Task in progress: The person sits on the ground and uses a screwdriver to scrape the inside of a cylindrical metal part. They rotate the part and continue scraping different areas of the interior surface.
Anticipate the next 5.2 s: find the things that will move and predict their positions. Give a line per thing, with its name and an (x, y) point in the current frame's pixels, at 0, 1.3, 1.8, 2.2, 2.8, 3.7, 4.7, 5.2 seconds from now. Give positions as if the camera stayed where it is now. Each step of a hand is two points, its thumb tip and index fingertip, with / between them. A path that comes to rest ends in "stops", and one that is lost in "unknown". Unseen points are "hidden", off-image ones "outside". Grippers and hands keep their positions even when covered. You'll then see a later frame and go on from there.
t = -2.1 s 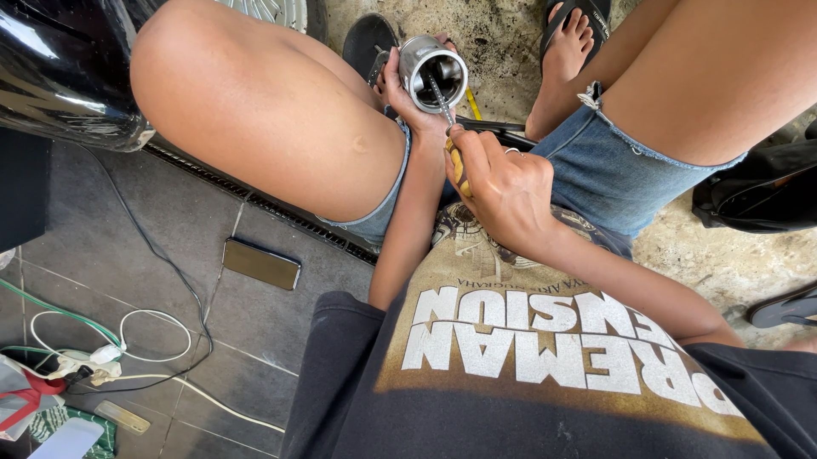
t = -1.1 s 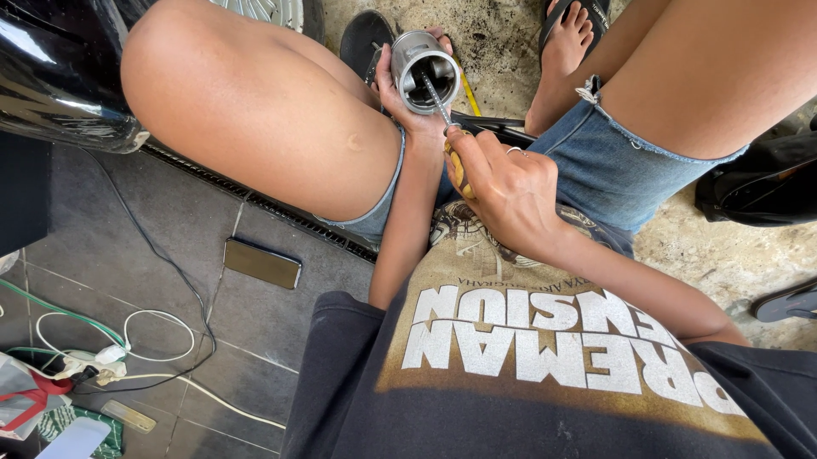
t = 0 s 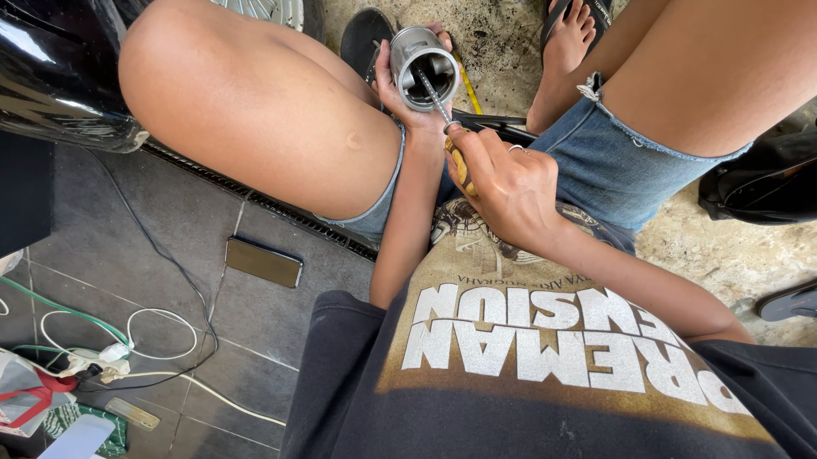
silver metal piston: (425, 69) (436, 68) (449, 77) (454, 101) (450, 103) (456, 104) (452, 106) (450, 109)
yellow and brown handled screwdriver: (452, 131) (457, 128) (473, 131) (474, 147) (462, 158) (496, 154) (477, 157) (476, 154)
left hand: (383, 44)/(440, 27) (395, 46)/(442, 31) (412, 53)/(428, 44) (421, 77)/(447, 71) stops
right hand: (452, 150)/(454, 130) (457, 143)/(466, 131) (470, 149)/(480, 134) (474, 168)/(475, 152) (463, 176)/(466, 161) (499, 170)/(510, 155) (477, 173)/(483, 159) (477, 168)/(482, 154)

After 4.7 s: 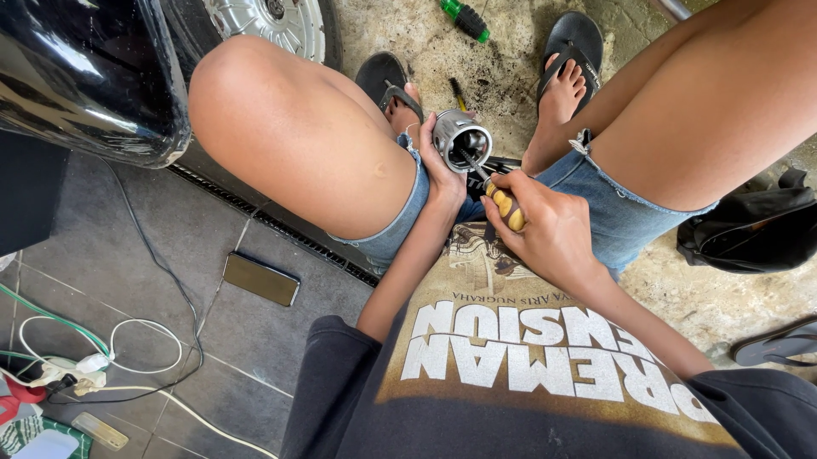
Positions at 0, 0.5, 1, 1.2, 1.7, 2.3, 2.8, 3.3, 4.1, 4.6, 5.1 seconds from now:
yellow and brown handled screwdriver: (490, 187) (491, 185) (483, 188) (475, 192) (474, 193) (474, 196) (473, 194) (480, 186) (474, 183) (489, 183) (479, 177)
left hand: (434, 115)/(458, 113) (434, 116)/(462, 113) (432, 116)/(463, 114) (428, 115)/(466, 114) (431, 115)/(463, 113) (430, 114)/(468, 114) (427, 114)/(461, 114) (426, 112)/(463, 116) (430, 110)/(463, 114) (433, 107)/(478, 116) (429, 104)/(472, 109)
right hand: (490, 202)/(496, 190) (491, 198)/(496, 185) (480, 200)/(484, 189) (478, 206)/(475, 192) (481, 211)/(483, 209) (480, 214)/(478, 205) (481, 196)/(470, 201) (484, 194)/(486, 199) (478, 192)/(478, 202) (489, 191)/(494, 193) (477, 185)/(478, 178)

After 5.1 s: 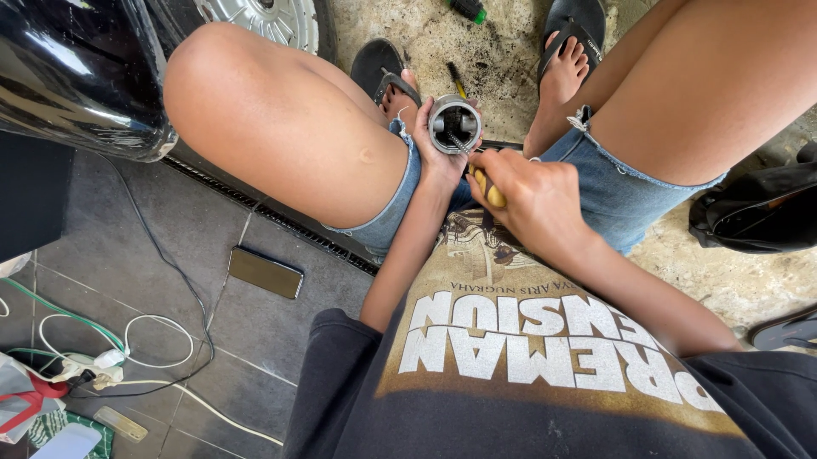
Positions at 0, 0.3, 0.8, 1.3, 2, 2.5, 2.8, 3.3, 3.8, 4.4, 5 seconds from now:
silver metal piston: (454, 124) (458, 125) (460, 124) (457, 125) (456, 126) (460, 127) (461, 126) (477, 81) (497, 76) (469, 75) (466, 74)
yellow and brown handled screwdriver: (475, 167) (484, 170) (479, 168) (474, 180) (479, 176) (480, 179) (491, 187) (648, 161) (670, 116) (676, 121) (650, 124)
left hand: (426, 95)/(471, 98) (429, 93)/(474, 97) (433, 96)/(463, 96) (433, 98)/(481, 99) (430, 101)/(476, 99) (433, 102)/(478, 101) (433, 99)/(465, 94) (434, 59)/(464, 47) (522, 86)/(505, 48) (488, 97)/(475, 48) (490, 85)/(459, 44)
right hand: (474, 176)/(474, 168) (480, 177)/(482, 166) (480, 185)/(477, 171) (474, 192)/(471, 179) (477, 188)/(477, 173) (480, 193)/(480, 177) (491, 202)/(488, 185) (633, 184)/(672, 160) (662, 134)/(704, 112) (663, 135)/(695, 113) (642, 136)/(669, 111)

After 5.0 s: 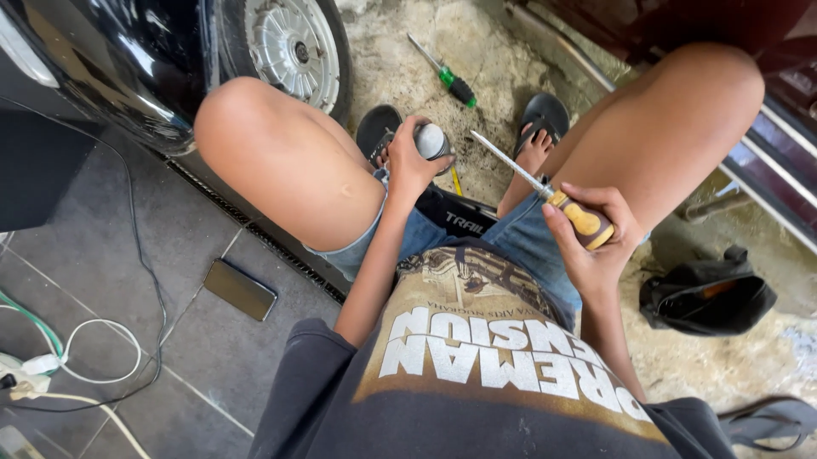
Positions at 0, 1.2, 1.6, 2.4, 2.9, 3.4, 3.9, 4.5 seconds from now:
silver metal piston: (431, 144) (460, 141) (451, 152) (450, 156) (444, 163) (438, 165) (429, 167) (432, 165)
yellow and brown handled screwdriver: (553, 195) (498, 214) (479, 224) (506, 237) (525, 255) (525, 254) (514, 238) (517, 243)
left hand: (450, 156)/(428, 121) (430, 114)/(471, 107) (421, 120)/(468, 117) (422, 121)/(477, 129) (419, 124)/(482, 135) (415, 126)/(485, 138) (399, 135)/(467, 134) (401, 133)/(468, 129)
right hand: (547, 204)/(566, 188) (486, 229)/(503, 213) (468, 234)/(483, 221) (501, 251)/(519, 238) (520, 268)/(545, 254) (523, 268)/(545, 251) (514, 254)/(534, 241) (517, 261)/(536, 246)

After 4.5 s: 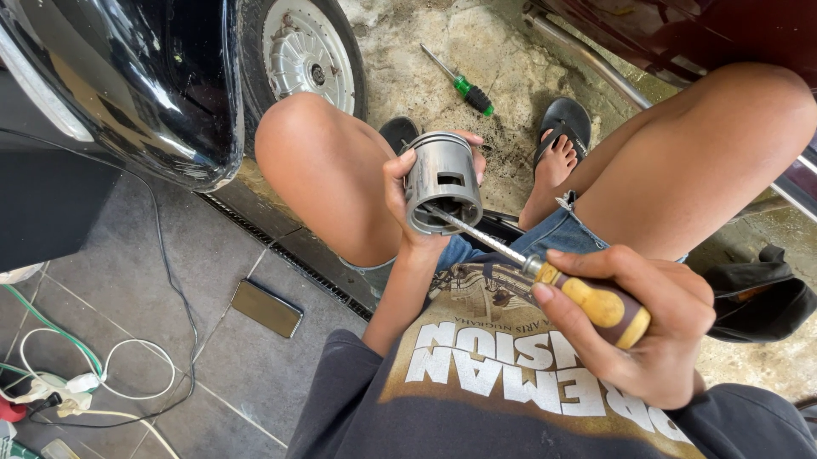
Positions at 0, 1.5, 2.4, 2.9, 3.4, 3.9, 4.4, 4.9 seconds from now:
silver metal piston: (443, 184) (434, 184) (405, 182) (407, 175) (417, 184) (420, 189) (427, 188) (436, 185)
yellow and brown handled screwdriver: (537, 269) (526, 265) (498, 261) (482, 278) (476, 291) (496, 290) (504, 281) (516, 261)
left hand: (410, 152)/(479, 144) (396, 158)/(467, 143) (369, 155)/(440, 137) (369, 157)/(445, 137) (374, 158)/(447, 142) (377, 161)/(459, 144) (387, 163)/(462, 143) (395, 159)/(464, 141)
right hand: (538, 289)/(558, 272) (525, 291)/(540, 269) (500, 281)/(518, 264) (480, 308)/(497, 282) (471, 320)/(490, 296) (491, 320)/(514, 293) (501, 310)/(521, 287) (515, 285)/(536, 267)

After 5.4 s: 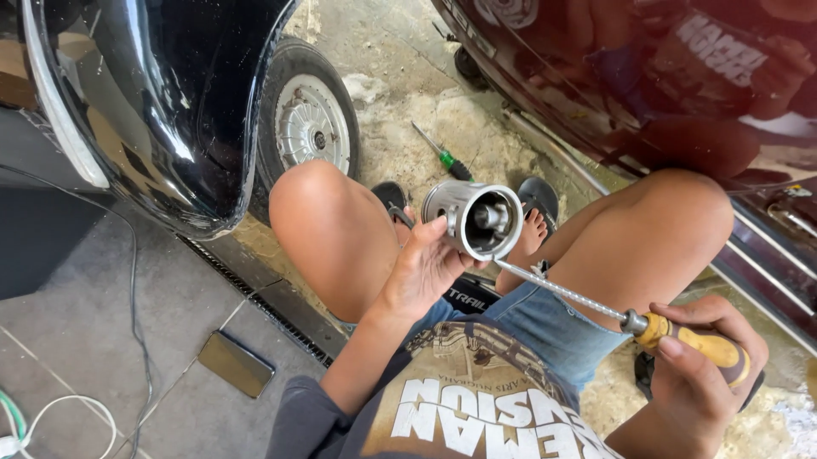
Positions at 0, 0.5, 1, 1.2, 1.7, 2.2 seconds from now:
silver metal piston: (475, 219) (492, 245) (498, 248) (501, 244) (497, 224) (486, 233)
yellow and brown handled screwdriver: (637, 324) (687, 335) (684, 323) (684, 312) (703, 302) (700, 292)
left hand: (448, 220)/(476, 227) (446, 230)/(508, 221) (453, 234)/(517, 224) (475, 258)/(507, 201) (511, 262)/(462, 173) (517, 268)/(460, 184)
right hand: (667, 345)/(670, 307) (736, 353)/(709, 318) (733, 339)/(703, 308) (730, 332)/(706, 305) (749, 325)/(728, 304) (746, 311)/(724, 290)

